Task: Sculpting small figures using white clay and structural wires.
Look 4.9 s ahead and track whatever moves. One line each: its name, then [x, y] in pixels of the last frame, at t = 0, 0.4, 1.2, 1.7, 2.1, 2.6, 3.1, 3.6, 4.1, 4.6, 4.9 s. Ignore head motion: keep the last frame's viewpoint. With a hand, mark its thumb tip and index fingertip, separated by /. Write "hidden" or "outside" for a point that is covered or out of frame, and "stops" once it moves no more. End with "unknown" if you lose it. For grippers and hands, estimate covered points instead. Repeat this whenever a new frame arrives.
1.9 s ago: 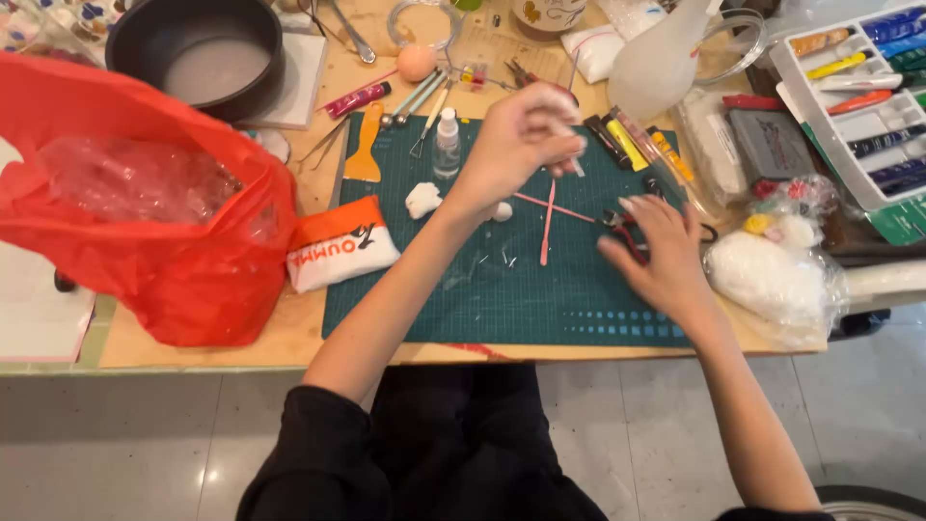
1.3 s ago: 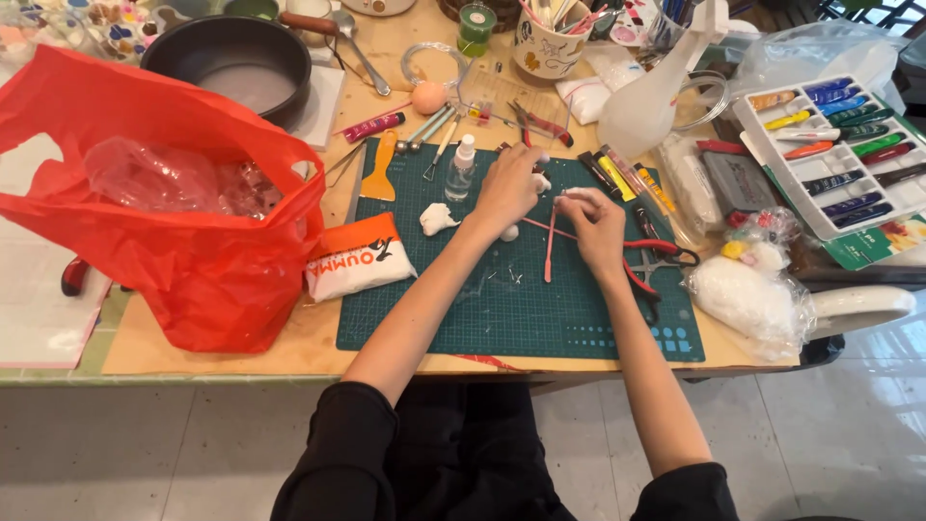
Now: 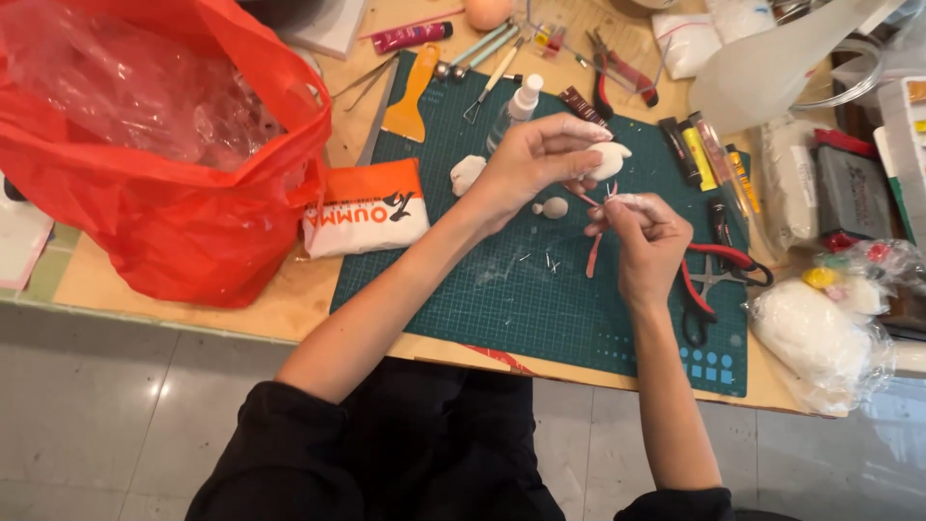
shaped white clay figure body: [608, 159] [601, 160] [599, 160] [599, 164] [601, 169] [602, 172] [600, 169] [601, 178] [600, 177] [608, 178] [609, 183]
left hand: [594, 158]/[608, 136] [588, 153]/[604, 132] [587, 154]/[602, 136] [589, 161]/[603, 142] [591, 166]/[605, 147] [593, 169]/[605, 150] [589, 166]/[603, 146] [595, 175]/[604, 159] [593, 171]/[605, 152] [598, 170]/[610, 147] [600, 178]/[611, 163]
right hand: [613, 206]/[608, 202] [603, 200]/[599, 199] [601, 198]/[595, 197] [600, 199]/[592, 196] [599, 198]/[591, 195] [600, 198]/[588, 193] [622, 193]/[591, 192] [592, 202]/[573, 199] [607, 200]/[579, 192] [610, 192]/[612, 161] [609, 196]/[625, 158]

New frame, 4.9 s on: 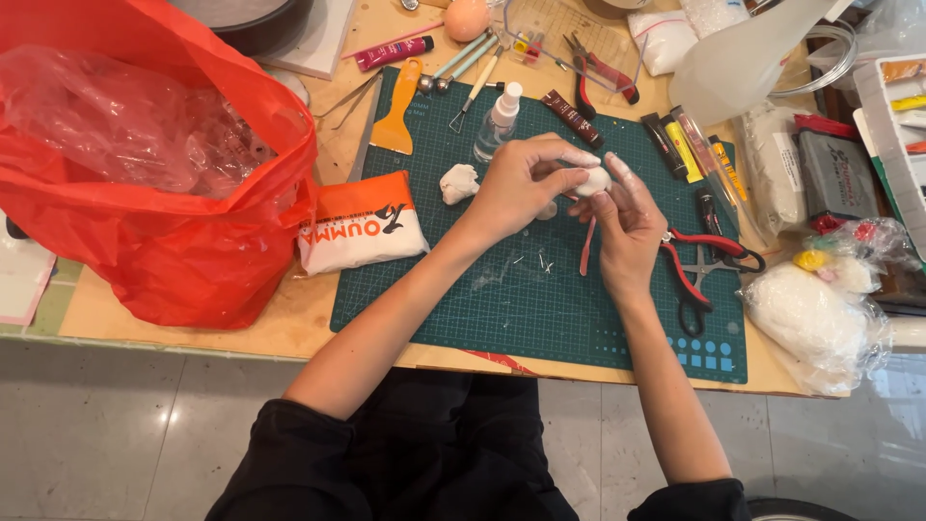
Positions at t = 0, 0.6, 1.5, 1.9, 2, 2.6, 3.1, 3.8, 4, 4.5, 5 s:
shaped white clay figure body: [593, 181] [599, 175] [573, 188] [581, 191] [580, 191] [629, 162] stops
smooth white clay ball: [547, 210] [547, 210] [547, 210] [548, 213] [549, 212] [559, 200] [552, 206] [560, 195] [586, 188] [585, 191] [570, 205]
tiny white clay ball: hidden hidden hidden hidden hidden hidden hidden [543, 196] [567, 189] [569, 190] [564, 177]
flat pink sculpting tool: [589, 239] [589, 239] [589, 239] [589, 239] [589, 239] [623, 215] [643, 192] stops
left hand: [585, 176]/[595, 162] [581, 170]/[588, 157] [537, 229]/[545, 200] [540, 230]/[545, 198] [544, 232]/[546, 200] [557, 209]/[556, 193] [544, 216]/[550, 194] [536, 200]/[537, 191] [564, 195]/[564, 181] [566, 193]/[571, 179] [564, 177]/[566, 167]
right hand: [595, 194]/[608, 156] [605, 188]/[612, 155] [583, 201]/[580, 170] [586, 205]/[586, 173] [587, 203]/[586, 172] [639, 163]/[634, 157] [639, 170]/[651, 148] [560, 212]/[564, 180] [585, 200]/[584, 177] [585, 202]/[583, 178] [569, 222]/[572, 194]

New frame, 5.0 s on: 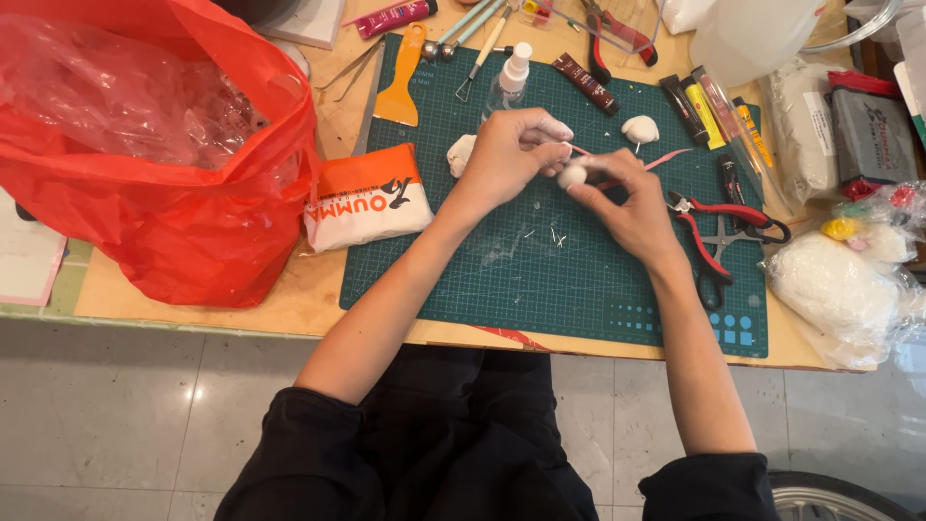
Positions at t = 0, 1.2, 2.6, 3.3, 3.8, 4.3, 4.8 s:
tiny white clay ball: [566, 146] [531, 197] [565, 153] [568, 156] [556, 173] [552, 180] [560, 176]
left hand: [567, 148]/[570, 137] [530, 201]/[526, 191] [555, 149]/[568, 136] [556, 155]/[559, 144] [535, 170]/[547, 158] [542, 182]/[548, 170] [551, 173]/[558, 163]
right hand: [573, 194]/[576, 165] [560, 214]/[560, 173] [577, 150]/[560, 149] [585, 156]/[568, 155] [577, 179]/[562, 169] [567, 181]/[551, 171] [571, 176]/[556, 176]

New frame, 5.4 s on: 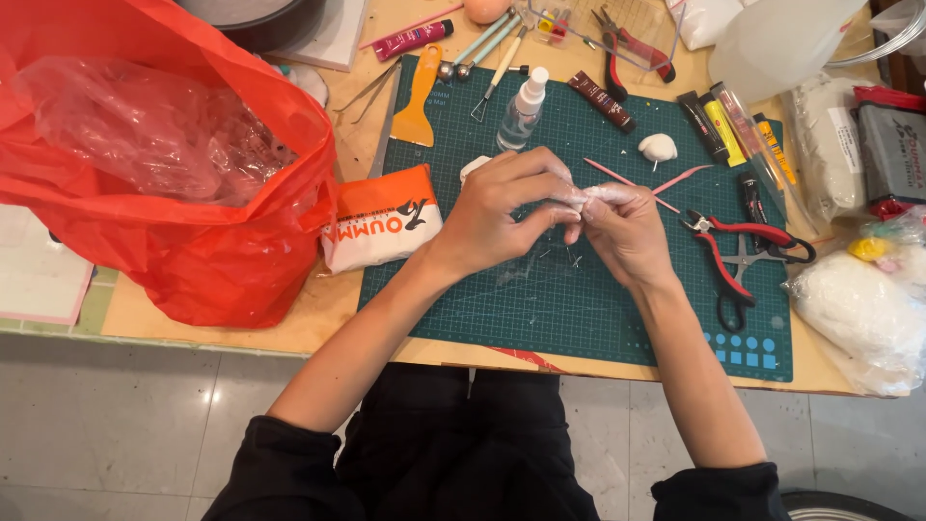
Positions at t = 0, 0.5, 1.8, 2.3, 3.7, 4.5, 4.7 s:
tiny white clay ball: [579, 208] hidden [547, 211] stops
rough lump of white clay: [473, 169] [473, 169] [473, 169] [473, 169] [519, 185] [525, 157] [527, 155]
left hand: [570, 214]/[570, 203] [539, 207]/[541, 199] [537, 208]/[540, 210] [541, 210]/[545, 208] [526, 183]/[519, 153] [541, 171]/[540, 135] [543, 165]/[542, 132]
right hand: [590, 205]/[575, 201] [694, 140]/[659, 142] [569, 227]/[566, 197] [568, 224]/[566, 194] [581, 178]/[571, 151] [547, 169]/[551, 158] [549, 167]/[548, 161]

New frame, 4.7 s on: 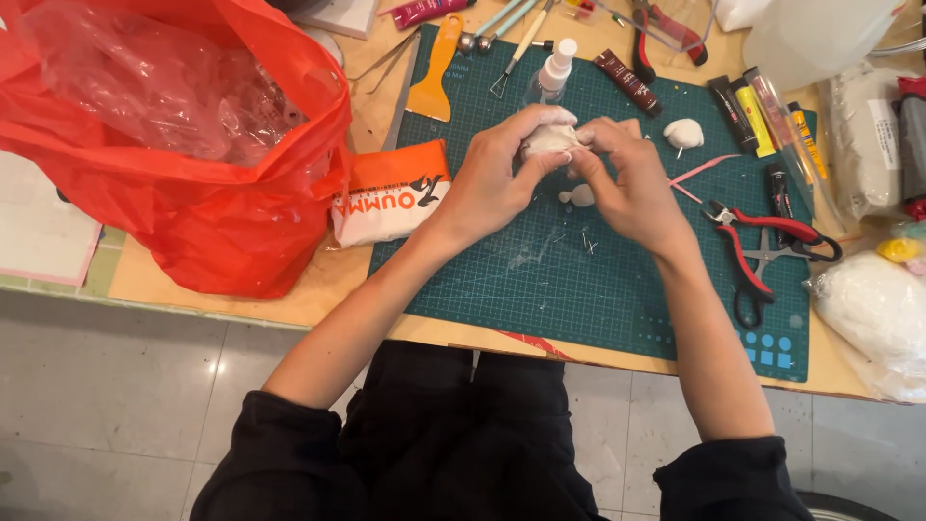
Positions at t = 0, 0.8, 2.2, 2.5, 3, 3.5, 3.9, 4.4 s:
rough lump of white clay: [550, 142] hidden [501, 157] stops
small pinch of white clay: hidden [584, 151] [641, 137] [624, 149] [613, 148] [601, 122] [602, 153] [600, 140]
left hand: [566, 154]/[567, 119] [560, 178]/[557, 158] [624, 155]/[637, 123] [606, 164]/[634, 140] [614, 143]/[602, 139] [594, 122]/[601, 162] [596, 150]/[600, 182] [594, 142]/[595, 171]
right hand: [571, 155]/[571, 149] [573, 158]/[574, 163] [649, 141]/[619, 140] [637, 148]/[609, 147] [641, 144]/[594, 163] [607, 156]/[616, 110] [597, 158]/[597, 135] [596, 158]/[594, 123]

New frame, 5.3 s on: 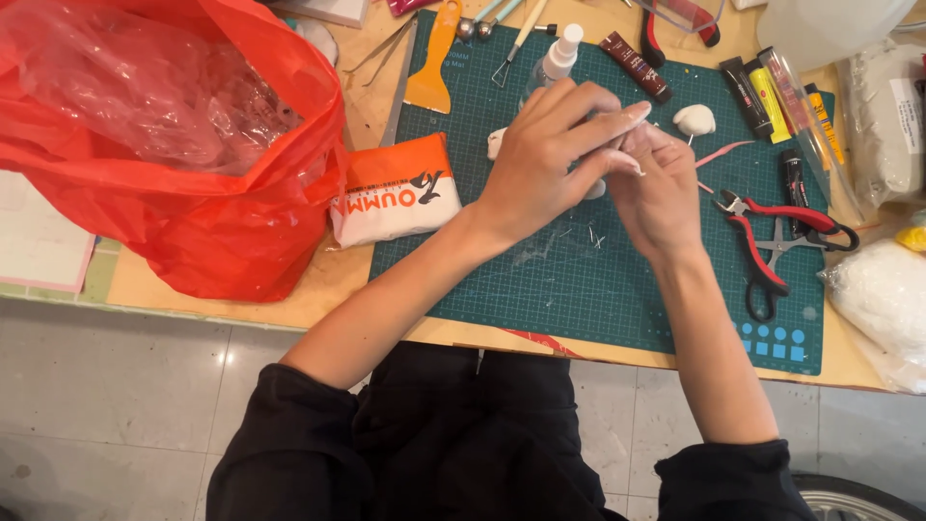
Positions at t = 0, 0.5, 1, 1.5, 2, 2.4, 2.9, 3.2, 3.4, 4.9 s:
small pinch of white clay: [626, 149] [640, 163] [643, 150] [631, 147] hidden hidden hidden hidden hidden [679, 185]
left hand: [632, 167]/[643, 107] [630, 161]/[638, 141] [634, 156]/[644, 133] [635, 147]/[657, 128] [659, 199]/[711, 164] [644, 212]/[691, 160] [671, 233]/[727, 179] [646, 222]/[708, 173] [656, 189]/[719, 139] [667, 188]/[672, 178]
right hand: [638, 124]/[605, 132] [643, 149]/[621, 154] [670, 141]/[628, 160] [768, 93]/[674, 86] [868, 99]/[743, 21] [862, 118]/[739, 24] [849, 125]/[712, 34] [869, 117]/[728, 21] [822, 115]/[673, 40] [866, 106]/[714, 23]

